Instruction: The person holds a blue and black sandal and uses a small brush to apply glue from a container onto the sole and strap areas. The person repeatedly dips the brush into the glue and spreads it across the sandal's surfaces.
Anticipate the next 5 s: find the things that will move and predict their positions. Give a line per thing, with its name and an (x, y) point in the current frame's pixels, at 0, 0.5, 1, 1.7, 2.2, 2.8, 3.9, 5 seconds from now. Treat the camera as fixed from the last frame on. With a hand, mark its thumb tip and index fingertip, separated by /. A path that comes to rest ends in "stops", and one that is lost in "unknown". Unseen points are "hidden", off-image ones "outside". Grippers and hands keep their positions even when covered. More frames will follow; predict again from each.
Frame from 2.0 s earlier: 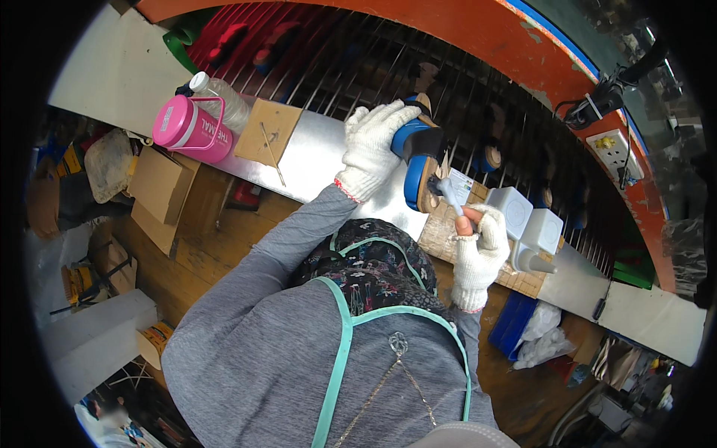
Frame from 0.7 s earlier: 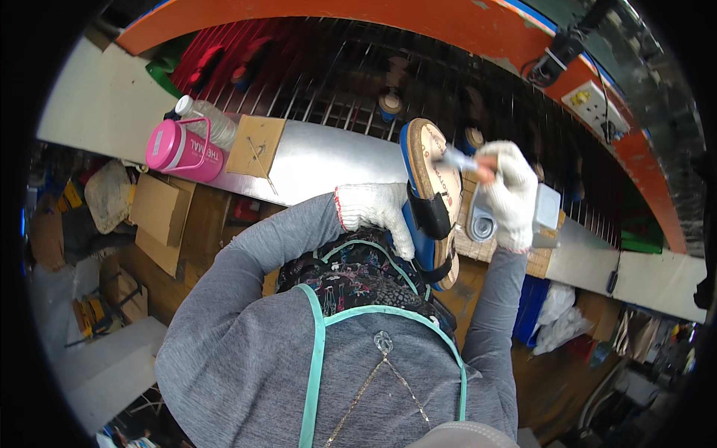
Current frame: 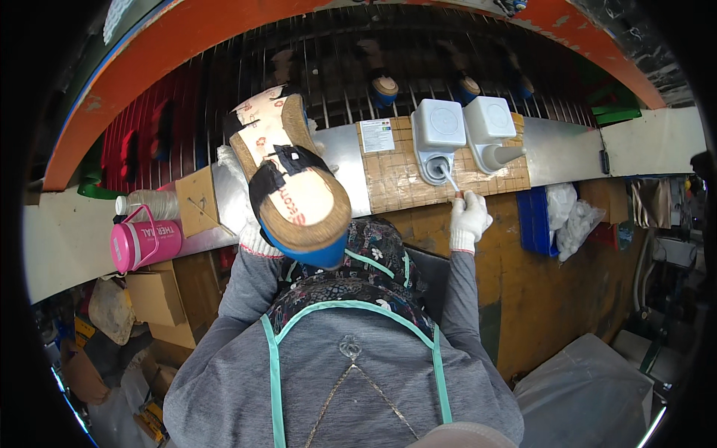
small white glue brush: (450, 179) (446, 186) (383, 156) (334, 85) (350, 129) (337, 136) (339, 173) (328, 165)
black-strapped sandal on blue last: (288, 177) (286, 167) (338, 160) (316, 161) (316, 154) (312, 154) (292, 136) (277, 151)
left hand: (251, 168)/(291, 141) (237, 152)/(289, 135) (297, 133)/(337, 120) (297, 138)/(309, 124) (282, 115)/(315, 111) (271, 123)/(301, 116) (250, 104)/(273, 95) (241, 118)/(268, 118)
right hand: (458, 196)/(462, 198) (452, 198)/(449, 198) (403, 175)/(408, 161) (360, 103)/(366, 90) (372, 128)/(375, 115) (357, 152)/(365, 143) (358, 180)/(364, 166) (353, 170)/(354, 157)

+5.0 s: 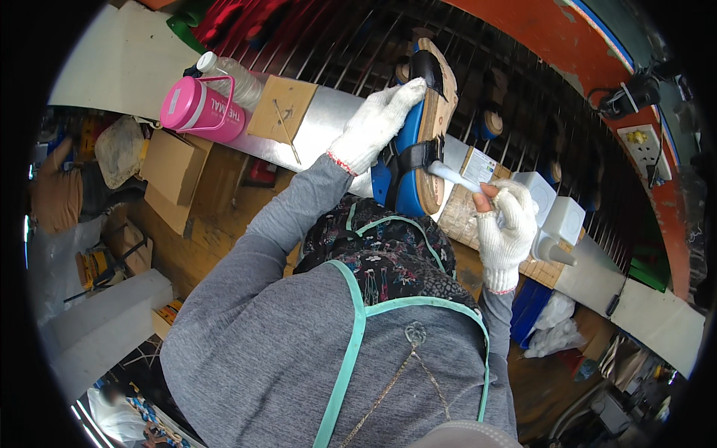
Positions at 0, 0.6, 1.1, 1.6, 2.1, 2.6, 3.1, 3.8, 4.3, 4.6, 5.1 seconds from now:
small white glue brush: (457, 179) (462, 187) (452, 178) (454, 186) (452, 192) (494, 103) (438, 102) (445, 107) (450, 111) (473, 216) (503, 242)
black-strapped sandal on blue last: (419, 132) (419, 163) (415, 215) (422, 228) (434, 146) (433, 121) (354, 81) (299, 55) (313, 31) stops
black-strapped sandal on blue last: (406, 62) (406, 62) (406, 62) (406, 62) (406, 62) (406, 62) (406, 62) (404, 90) (403, 111) (394, 145) (391, 65)
left hand: (420, 84)/(422, 95) (436, 109)/(453, 125) (479, 215)/(499, 259) (484, 202)/(498, 248) (433, 95)/(471, 112) (402, 94)/(436, 111) (335, 93)/(371, 102) (289, 52)/(302, 50) (363, 93)/(377, 101) (379, 140)/(386, 148) (365, 102)/(390, 67)
right hand: (473, 198)/(482, 190) (471, 200)/(479, 185) (473, 183)/(474, 167) (475, 188)/(477, 170) (477, 205)/(482, 202) (511, 130)/(517, 132) (435, 119)/(429, 119) (380, 76)/(396, 80) (421, 125)/(436, 123) (472, 227)/(474, 226) (497, 257)/(501, 258)

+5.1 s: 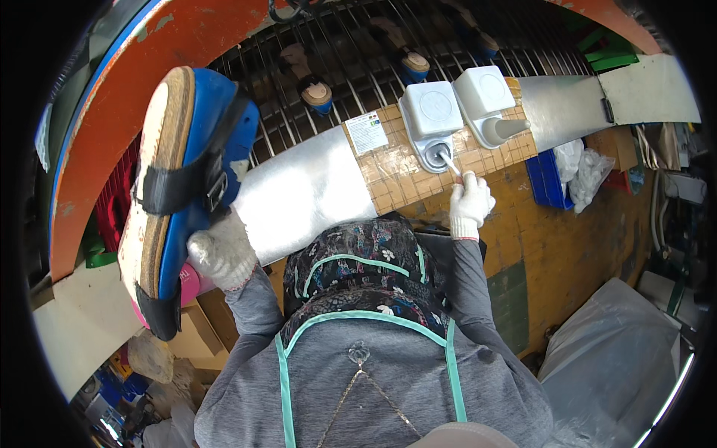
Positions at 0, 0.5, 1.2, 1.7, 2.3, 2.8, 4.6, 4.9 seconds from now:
small white glue brush: (450, 164) (452, 173) (387, 160) (330, 97) (332, 116) (330, 130) (284, 154) (306, 166)
black-strapped sandal on blue last: (185, 190) (208, 212) (300, 176) (286, 215) (279, 206) (275, 197) (259, 197) (253, 196)
left hand: (193, 242)/(189, 189) (248, 208)/(219, 184) (295, 160)/(272, 158) (285, 199)/(270, 214) (278, 195)/(270, 206) (267, 181)/(250, 182) (251, 193)/(244, 196) (246, 188)/(233, 192)
right hand: (456, 181)/(461, 179) (461, 184)/(458, 182) (408, 184)/(411, 165) (361, 129)/(363, 112) (371, 130)/(368, 110) (377, 134)/(374, 112) (333, 162)/(332, 145) (342, 173)/(345, 156)

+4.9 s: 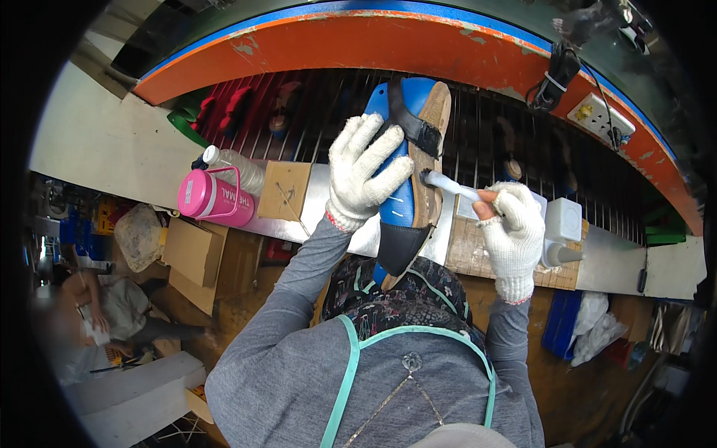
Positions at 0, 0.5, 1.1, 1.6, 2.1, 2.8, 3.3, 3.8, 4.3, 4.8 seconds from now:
small white glue brush: (454, 187) (452, 222) (456, 228) (453, 196) (441, 234) (454, 210) (461, 205) (462, 213) (470, 198) (481, 209)
black-strapped sandal on blue last: (408, 179) (411, 184) (417, 177) (407, 178) (405, 177) (411, 177) (417, 176) (434, 189) (455, 200) (462, 218)
left hand: (402, 171)/(408, 164) (406, 171)/(409, 155) (410, 161)/(407, 139) (405, 164)/(402, 143) (394, 161)/(393, 137) (401, 165)/(397, 137) (404, 168)/(405, 140) (427, 179)/(423, 155) (446, 238)/(455, 212) (449, 275)/(474, 242)
right hand: (474, 207)/(482, 198) (464, 241)/(472, 230) (462, 250)/(459, 250) (463, 223)/(467, 217) (452, 253)/(457, 244) (464, 235)/(470, 228) (470, 230)/(477, 223) (466, 232)/(473, 223) (476, 213)/(481, 200) (490, 221)/(494, 208)

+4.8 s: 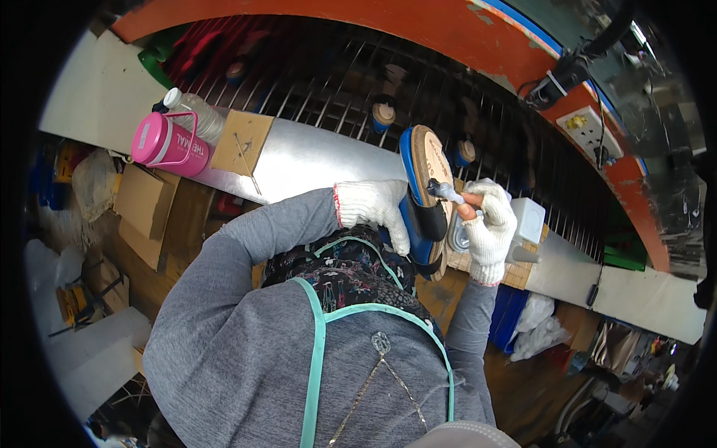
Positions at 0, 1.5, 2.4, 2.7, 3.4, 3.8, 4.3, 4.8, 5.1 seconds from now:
small white glue brush: (448, 194) (466, 247) (449, 155) (446, 149) (443, 189) (444, 172) (424, 192) (417, 219) (434, 185)
black-strapped sandal on blue last: (426, 199) (384, 171) (403, 188) (399, 182) (406, 183) (403, 186) (398, 173) (396, 161) (397, 172)
left hand: (403, 257)/(433, 226) (358, 115)/(391, 132) (404, 163)/(412, 159) (397, 151)/(412, 155) (399, 125)/(422, 138) (398, 141)/(417, 146) (390, 129)/(407, 131) (391, 110)/(408, 117) (388, 113)/(405, 126)
right hand: (455, 208)/(461, 196) (464, 260)/(465, 258) (457, 181)/(466, 173) (458, 173)/(467, 165) (452, 211)/(457, 204) (454, 197)/(466, 191) (435, 210)/(445, 201) (431, 232)/(439, 223) (442, 205)/(446, 200)

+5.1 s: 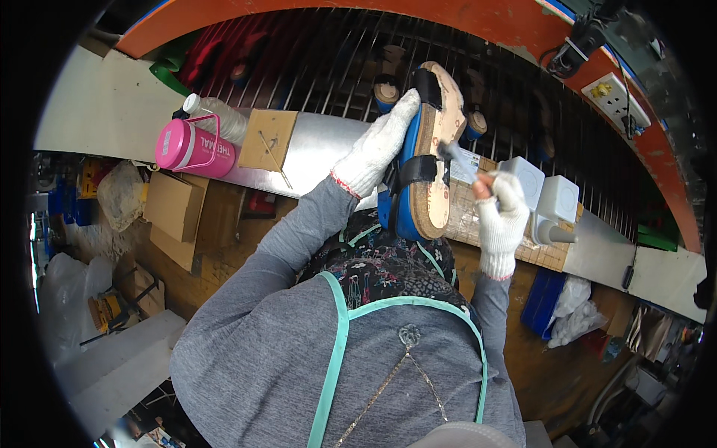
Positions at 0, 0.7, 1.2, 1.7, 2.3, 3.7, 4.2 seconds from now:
small white glue brush: (464, 164) (447, 186) (451, 193) (439, 173) (420, 189) (420, 108) (403, 112)
black-strapped sandal on blue last: (425, 152) (406, 147) (410, 155) (409, 183) (427, 228) (380, 141) (326, 128)
left hand: (409, 93)/(428, 106) (404, 100)/(403, 105) (398, 92)/(416, 118) (438, 169)/(462, 161) (426, 195)/(449, 202) (343, 99)/(397, 104) (312, 125)/(336, 124)
right hand: (473, 184)/(478, 178) (464, 205)/(473, 197) (463, 207)/(470, 196) (456, 179)/(456, 162) (438, 184)/(437, 167) (445, 122)/(454, 127) (406, 126)/(399, 131)

